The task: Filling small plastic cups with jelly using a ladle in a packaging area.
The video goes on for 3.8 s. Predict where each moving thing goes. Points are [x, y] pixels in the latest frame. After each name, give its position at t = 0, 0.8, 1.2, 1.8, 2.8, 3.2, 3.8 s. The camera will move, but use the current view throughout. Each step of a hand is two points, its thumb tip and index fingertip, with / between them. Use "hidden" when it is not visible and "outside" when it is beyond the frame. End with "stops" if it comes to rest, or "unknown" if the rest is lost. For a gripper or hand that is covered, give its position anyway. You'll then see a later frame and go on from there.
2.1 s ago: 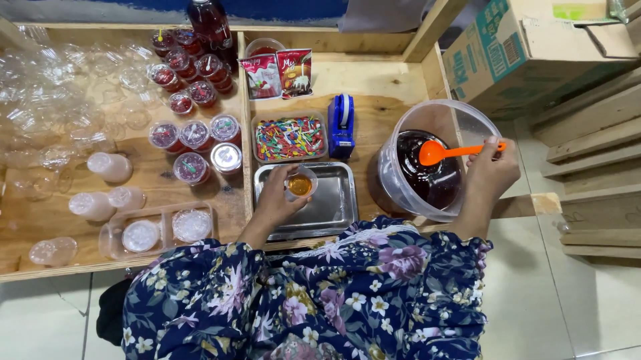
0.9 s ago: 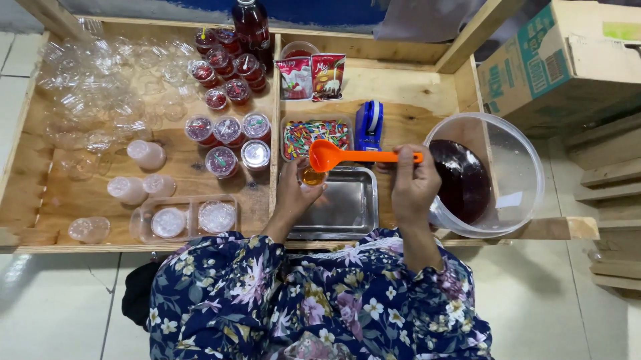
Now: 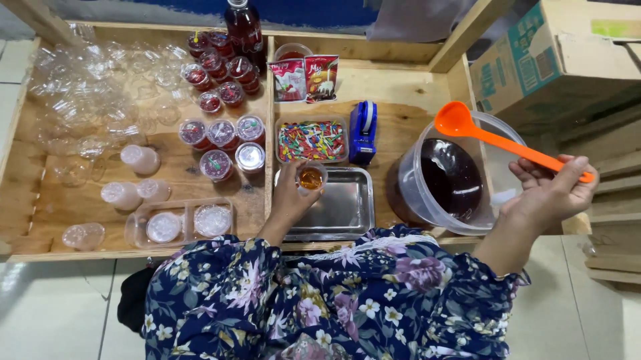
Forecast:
orange plastic ladle: [496, 141] [482, 159] [512, 151] [388, 145] [396, 140] [505, 146] [483, 160]
left hand: [320, 193]/[305, 162] [327, 201]/[319, 167] [325, 197]/[312, 163] [320, 188]/[298, 157] [320, 188]/[299, 156] [323, 196]/[310, 162] [326, 200]/[314, 166]
right hand: [587, 160]/[568, 157] [530, 147]/[522, 153] [602, 161]/[581, 161] [461, 136]/[446, 142] [471, 137]/[461, 142] [579, 156]/[567, 157] [524, 151]/[519, 155]

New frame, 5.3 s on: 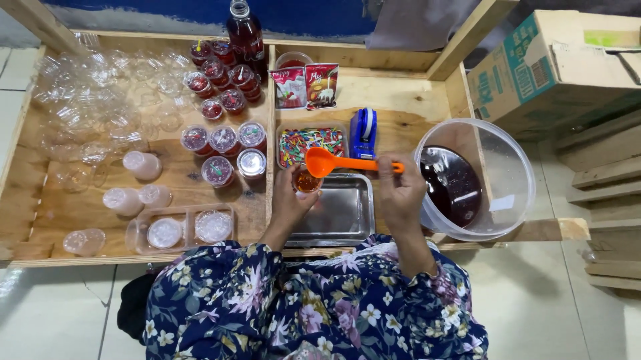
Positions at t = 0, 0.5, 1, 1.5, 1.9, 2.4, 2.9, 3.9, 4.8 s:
orange plastic ladle: [347, 163] [503, 152] [475, 166] [503, 159] [440, 149] [337, 167] [421, 147] [478, 164] [431, 152]
small clear plastic cup: [306, 180] [310, 182] [317, 187] [313, 185] [311, 182] [307, 182] [308, 182] [323, 191] [311, 183]
left hand: [321, 194]/[298, 165] [322, 198]/[303, 168] [325, 204]/[311, 171] [323, 201]/[309, 169] [322, 196]/[301, 168] [322, 195]/[299, 167] [322, 197]/[300, 167] [332, 209]/[318, 176] [323, 199]/[304, 171]
right hand: [380, 158]/[376, 163] [583, 163]/[564, 165] [514, 156]/[510, 161] [589, 166]/[569, 168] [519, 149]/[505, 153] [364, 169]/[361, 170] [501, 145]/[485, 151] [515, 155]/[512, 158] [517, 151]/[497, 158]

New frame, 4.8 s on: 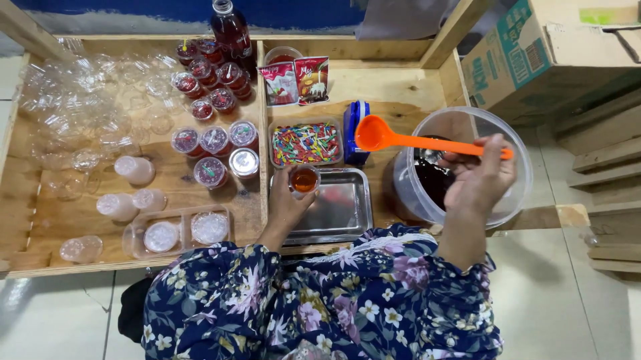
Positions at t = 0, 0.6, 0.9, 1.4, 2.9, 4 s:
orange plastic ladle: [421, 142] [330, 161] [338, 157] [501, 140] [414, 145] [353, 160]
right hand: [506, 137]/[487, 145] [361, 159]/[356, 163] [378, 148]/[371, 157] [590, 156]/[568, 153] [495, 138]/[478, 146] [388, 146]/[379, 158]

